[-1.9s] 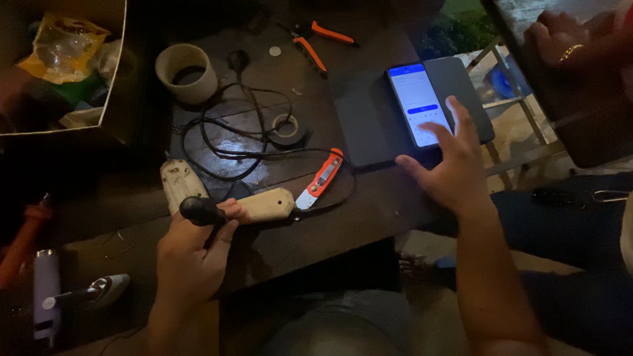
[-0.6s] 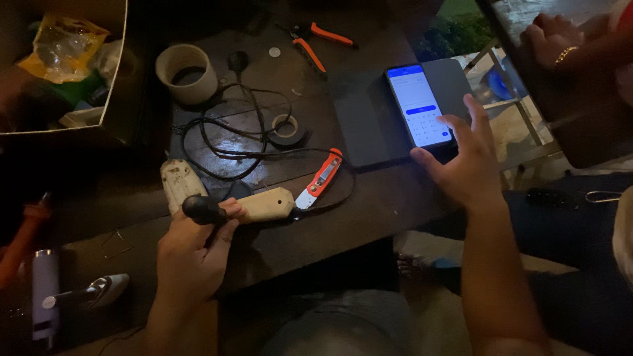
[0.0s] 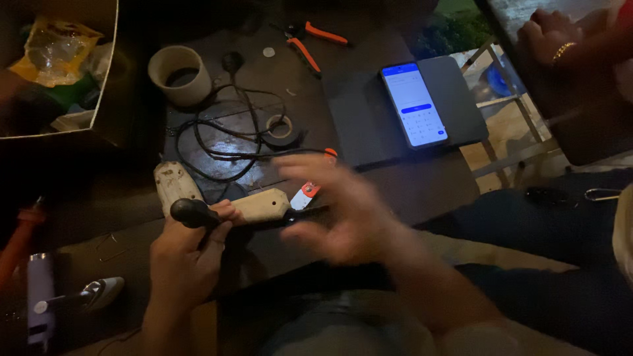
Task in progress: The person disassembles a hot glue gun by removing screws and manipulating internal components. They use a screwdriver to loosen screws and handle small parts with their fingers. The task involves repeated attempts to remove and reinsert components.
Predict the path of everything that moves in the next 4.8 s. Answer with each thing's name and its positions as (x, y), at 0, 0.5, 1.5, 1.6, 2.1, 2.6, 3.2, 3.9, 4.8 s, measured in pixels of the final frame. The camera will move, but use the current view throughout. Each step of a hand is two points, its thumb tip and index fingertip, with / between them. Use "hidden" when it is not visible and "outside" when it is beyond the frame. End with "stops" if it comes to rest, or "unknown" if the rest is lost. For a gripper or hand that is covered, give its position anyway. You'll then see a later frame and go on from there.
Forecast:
black-handled screwdriver: (194, 213) (244, 212) (341, 212) (346, 208) (344, 211) (348, 204) (353, 199) (354, 198) (347, 203)
cream hot glue gun: (204, 206) (181, 183) (221, 227) (229, 227) (229, 227) (229, 227) (229, 227) (229, 227) (223, 227)
left hand: (227, 222)/(229, 208) (228, 234)/(220, 226) (245, 247)/(230, 213) (213, 220)/(204, 197) (168, 126)/(169, 122) (168, 112)/(173, 114) (142, 130)/(139, 127) (184, 176)/(182, 157) (224, 259)/(230, 221)
right hand: (289, 239)/(291, 173) (199, 236)/(158, 219) (340, 224)/(320, 194) (347, 218)/(327, 193) (352, 217)/(329, 197) (354, 209)/(330, 188) (365, 196)/(343, 169) (365, 194)/(348, 166) (356, 198)/(338, 174)

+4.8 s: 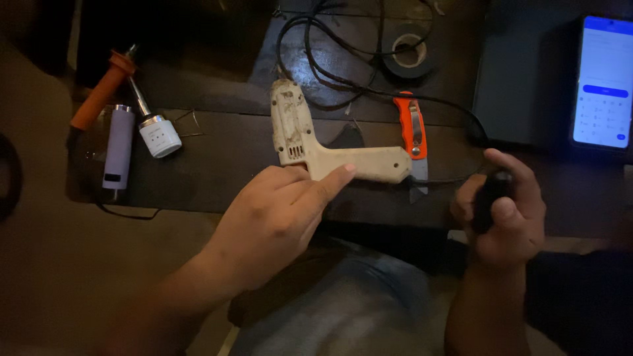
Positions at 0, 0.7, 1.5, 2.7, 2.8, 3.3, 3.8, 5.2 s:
black-handled screwdriver: (488, 196) (393, 201) (311, 200) (371, 205) (358, 205) (310, 204) (339, 246) (321, 222)
cream hot glue gun: (318, 159) (322, 158) (322, 156) (316, 157) (315, 155) (318, 157) (315, 144) (315, 149)
left hand: (322, 203)/(349, 166) (322, 205)/(309, 175) (321, 205)/(308, 176) (339, 226)/(317, 182) (341, 220)/(316, 184) (336, 219)/(319, 190) (317, 216)/(328, 186) (322, 208)/(333, 189)
right hand: (509, 197)/(491, 154) (385, 224)/(442, 180) (303, 225)/(313, 193) (299, 257)/(304, 220) (334, 265)/(343, 209) (564, 119)/outside (339, 267)/(321, 217) (321, 243)/(313, 200)

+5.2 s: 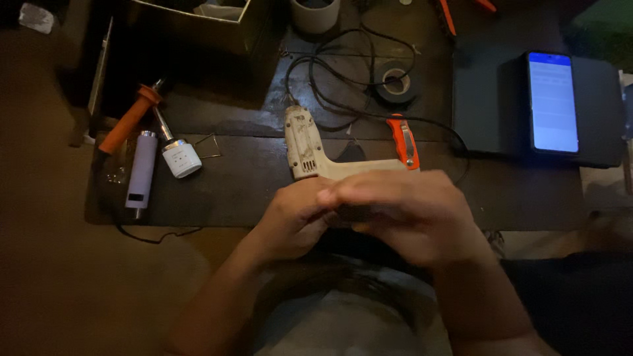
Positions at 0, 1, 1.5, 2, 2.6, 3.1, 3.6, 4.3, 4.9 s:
black-handled screwdriver: (351, 212) (361, 217) (361, 217) (361, 218) (373, 216) (379, 214) (372, 212) (362, 210) (361, 210)
cream hot glue gun: (324, 168) (333, 165) (336, 169) (335, 163) (344, 166) (346, 171) (336, 173) (340, 167) (345, 170)
left hand: (337, 215)/(348, 196) (344, 214)/(350, 198) (344, 214)/(357, 195) (340, 214)/(358, 197) (350, 217)/(366, 201) (353, 219)/(374, 203) (323, 218)/(360, 160) (350, 214)/(343, 182) (338, 227)/(325, 182)
right hand: (351, 232)/(345, 192) (338, 231)/(345, 203) (336, 232)/(347, 196) (349, 236)/(340, 201) (358, 229)/(365, 192) (359, 228)/(374, 190) (370, 229)/(369, 194) (360, 226)/(361, 194) (362, 229)/(361, 195)

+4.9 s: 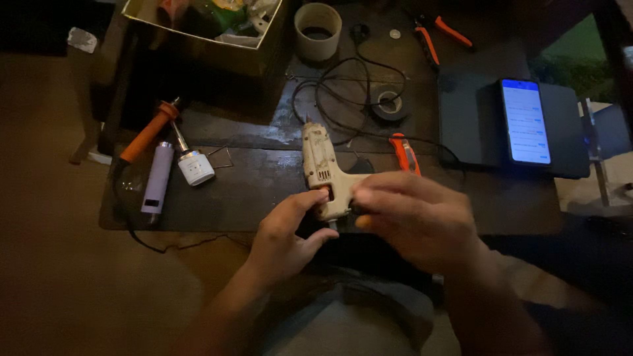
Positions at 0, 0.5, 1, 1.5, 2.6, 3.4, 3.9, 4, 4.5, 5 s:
black-handled screwdriver: (360, 209) (367, 211) (380, 205) (508, 172) (569, 178) (397, 197) (392, 200) (392, 200) (393, 203) (394, 205)
smartphone with lit screen: (525, 122) (525, 122) (525, 122) (525, 122) (559, 127) (557, 116) stops
left hand: (336, 235)/(323, 191) (338, 233)/(327, 195) (337, 236)/(328, 200) (339, 236)/(331, 201) (339, 238)/(332, 203) (342, 233)/(332, 195) stops
right hand: (360, 227)/(360, 194) (364, 226)/(367, 191) (361, 219)/(372, 181) (496, 179)/(515, 145) (535, 163)/(625, 147) (425, 171)/(395, 197) (395, 175)/(391, 208) (395, 175)/(393, 209) (385, 218)/(397, 236) (381, 211)/(381, 222)

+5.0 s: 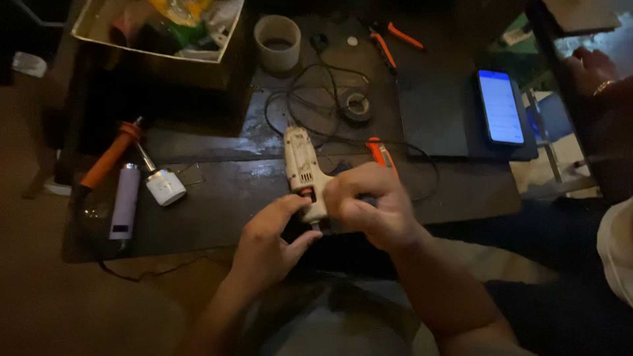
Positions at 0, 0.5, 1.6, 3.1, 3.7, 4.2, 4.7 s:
black-handled screwdriver: (365, 202) (335, 205) (419, 200) (420, 201) (361, 102) (339, 110) (330, 121)
cream hot glue gun: (320, 181) (304, 185) (323, 184) stops
left hand: (316, 236)/(304, 202) (321, 245)/(308, 211) (267, 93)/(267, 91) (304, 159)/(316, 157) (301, 163)/(326, 141) (293, 164)/(315, 147) (294, 171)/(308, 160)
right hand: (353, 209)/(355, 220) (305, 216)/(320, 227) (444, 195)/(441, 192) (439, 200)/(440, 187) (361, 94)/(366, 76) (328, 104)/(330, 87) (338, 140)/(310, 104)

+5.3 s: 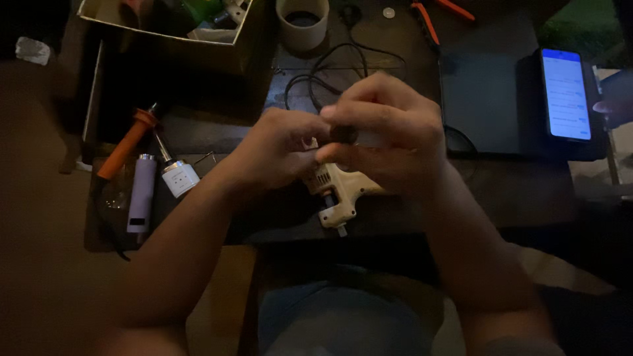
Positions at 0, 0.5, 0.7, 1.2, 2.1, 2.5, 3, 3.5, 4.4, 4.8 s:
black-handled screwdriver: (341, 133) (345, 138) (362, 131) (359, 144) (367, 134) (371, 130) (353, 138) (368, 127) (366, 139) (365, 135)
cream hot glue gun: (342, 183) (340, 184) (347, 183) (350, 186) (347, 186) (350, 185) (349, 185) (349, 188) (348, 185) (356, 184)
left hand: (331, 154)/(336, 142) (332, 157)/(342, 141) (328, 167)/(336, 146) (338, 167)/(348, 148) (331, 169)/(330, 156) (332, 169)/(335, 154) (329, 177)/(339, 153) (326, 183)/(337, 147) (323, 173)/(336, 135) (324, 180)/(333, 137)
right hand: (315, 157)/(317, 104) (339, 152)/(334, 118) (336, 152)/(353, 112) (341, 158)/(345, 117) (331, 149)/(344, 110) (342, 141)/(358, 103) (342, 150)/(342, 114) (349, 151)/(361, 108) (342, 151)/(357, 111) (343, 152)/(349, 110)

